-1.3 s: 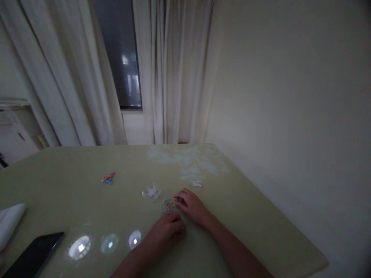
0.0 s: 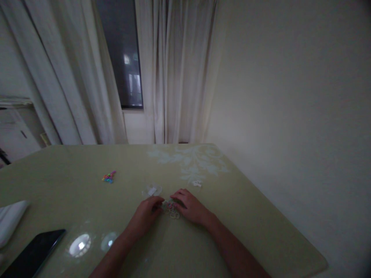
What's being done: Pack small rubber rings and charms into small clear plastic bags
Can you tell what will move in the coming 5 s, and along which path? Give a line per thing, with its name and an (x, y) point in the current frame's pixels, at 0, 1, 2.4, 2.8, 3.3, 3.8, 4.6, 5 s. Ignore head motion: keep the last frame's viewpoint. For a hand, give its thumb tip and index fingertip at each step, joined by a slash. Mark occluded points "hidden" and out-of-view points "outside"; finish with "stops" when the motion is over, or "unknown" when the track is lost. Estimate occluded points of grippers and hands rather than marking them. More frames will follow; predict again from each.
small clear plastic box: (152, 191) (152, 191) (163, 195) stops
left hand: (160, 209)/(165, 203) (165, 205)/(169, 203) (166, 217)/(171, 206) (167, 209)/(169, 213) (162, 218)/(166, 213) (158, 208)/(163, 209) (161, 208)/(162, 213) (157, 209)/(160, 206)
right hand: (173, 205)/(169, 199) (171, 206)/(168, 205) (170, 218)/(169, 203) (170, 211)/(168, 210) (170, 216)/(168, 208) (174, 202)/(171, 202) (178, 199)/(176, 201) (172, 213)/(171, 208)

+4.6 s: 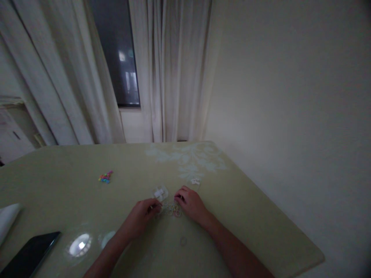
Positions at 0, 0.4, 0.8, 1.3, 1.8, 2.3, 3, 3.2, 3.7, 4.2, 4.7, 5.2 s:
bunch of blue-green rubber rings: hidden hidden hidden (165, 204) (166, 201) (164, 203) (155, 195) (155, 195) (156, 195) (157, 199) (162, 205) (158, 200)
left hand: (160, 206)/(161, 212) (156, 208)/(158, 205) (159, 205)/(162, 203) (162, 204)/(162, 204) (161, 202)/(165, 202) (164, 204)/(166, 203) (155, 194)/(156, 191) (155, 194)/(156, 191) (156, 195)/(157, 192) (158, 198)/(155, 200) (162, 204)/(164, 201) (158, 200)/(160, 197)
right hand: (176, 197)/(174, 199) (171, 211)/(170, 207) (171, 205)/(171, 204) (167, 203)/(166, 203) (168, 202)/(167, 201) (165, 204)/(165, 204) (170, 214)/(168, 207) (169, 214)/(167, 212) (162, 212)/(163, 211) (165, 204)/(165, 205) stops

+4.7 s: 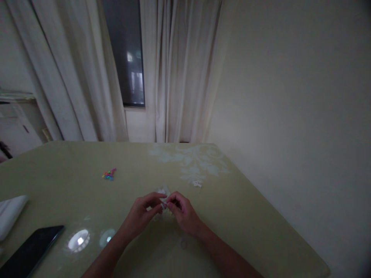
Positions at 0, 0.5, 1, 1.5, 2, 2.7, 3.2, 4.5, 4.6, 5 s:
bunch of blue-green rubber rings: (163, 205) (160, 200) (160, 202) (160, 202) (158, 200) (165, 208) (163, 204) (162, 201) (158, 197) (158, 198)
left hand: (163, 205)/(165, 201) (160, 200)/(161, 197) (160, 202)/(162, 200) (161, 201)/(159, 202) (159, 199)/(162, 199) (167, 207)/(165, 207) (164, 203)/(165, 203) (164, 199)/(162, 201) (161, 196)/(158, 197) (159, 197)/(159, 195)
right hand: (167, 203)/(167, 206) (167, 206)/(165, 206) (169, 210)/(169, 208) (172, 210)/(171, 209) (173, 198)/(175, 201) (169, 206)/(171, 209) (168, 203)/(169, 206) (165, 205)/(163, 201) (164, 207)/(163, 203) (166, 210)/(166, 211)

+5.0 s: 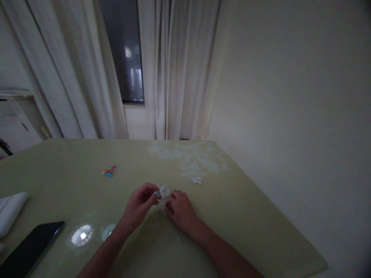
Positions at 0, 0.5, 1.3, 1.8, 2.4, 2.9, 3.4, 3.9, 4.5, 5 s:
bunch of blue-green rubber rings: (157, 195) (162, 202) (155, 192) (159, 198) (162, 201) (154, 192) (157, 196) (163, 201) (159, 195) (165, 199)
left hand: (159, 193)/(159, 192) (164, 200)/(162, 201) (157, 191)/(156, 190) (162, 197)/(160, 196) (165, 200)/(165, 199) (157, 192)/(155, 190) (159, 195)/(160, 193) (164, 201)/(165, 198) (160, 195)/(162, 193) (166, 199)/(166, 197)
right hand: (166, 206)/(166, 207) (166, 198)/(167, 201) (163, 207)/(160, 203) (166, 197)/(166, 200) (165, 198)/(167, 201) (157, 215)/(157, 212) (166, 199)/(164, 202) (166, 198)/(167, 202) (179, 190)/(179, 191) (163, 201)/(164, 196)

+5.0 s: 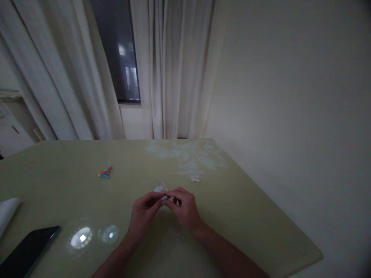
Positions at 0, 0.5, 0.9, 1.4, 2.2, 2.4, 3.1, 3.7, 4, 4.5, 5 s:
small clear plastic box: (161, 188) (161, 188) (161, 188) (161, 188) (161, 188) (161, 188) (161, 188) (170, 208) (171, 210) (167, 198) (165, 193)
bunch of blue-green rubber rings: (164, 198) (163, 197) (165, 198) (164, 198) (164, 197) (165, 197) (168, 193) (168, 197) (169, 199) (166, 193) (160, 191)
left hand: (165, 198)/(165, 196) (165, 199)/(165, 195) (166, 199)/(166, 196) (167, 199)/(167, 198) (167, 199)/(168, 195) (166, 199)/(168, 194) (157, 194)/(151, 178) (167, 216)/(168, 195) (169, 218)/(171, 197) (161, 203)/(162, 188) (156, 209)/(158, 213)
right hand: (162, 200)/(163, 195) (164, 200)/(163, 199) (166, 200)/(165, 201) (165, 201)/(165, 202) (164, 199)/(165, 200) (165, 198)/(166, 199) (169, 195)/(170, 197) (171, 201)/(170, 201) (170, 201)/(169, 204) (171, 195)/(169, 195) (188, 215)/(187, 213)

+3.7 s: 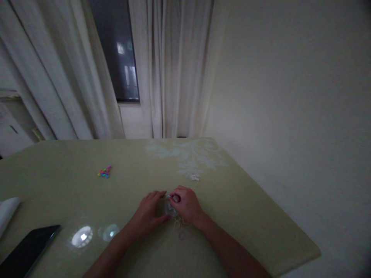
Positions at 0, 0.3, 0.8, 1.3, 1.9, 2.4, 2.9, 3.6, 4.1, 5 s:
small clear plastic box: (170, 207) (171, 209) (167, 196) (165, 191) stops
bunch of blue-green rubber rings: (168, 196) (169, 198) (166, 192) (160, 190) stops
bunch of pink rubber rings: hidden hidden hidden hidden hidden hidden (169, 214) (171, 206) (161, 195) (166, 202)
left hand: (167, 214)/(168, 194) (169, 217)/(171, 195) (161, 202)/(162, 187) (156, 207)/(158, 212) (149, 216)/(152, 217) (152, 229)/(155, 225) (165, 214)/(169, 217) (171, 206)/(169, 208) (160, 196)/(159, 195) (166, 203)/(165, 205)
right hand: (171, 199)/(170, 200) (169, 200)/(169, 203) (170, 193)/(169, 193) (187, 213)/(186, 211) (188, 209)/(183, 211) (185, 210)/(183, 209) (184, 207)/(183, 206) (171, 208)/(173, 207) (166, 227)/(163, 226) (167, 203)/(167, 204)

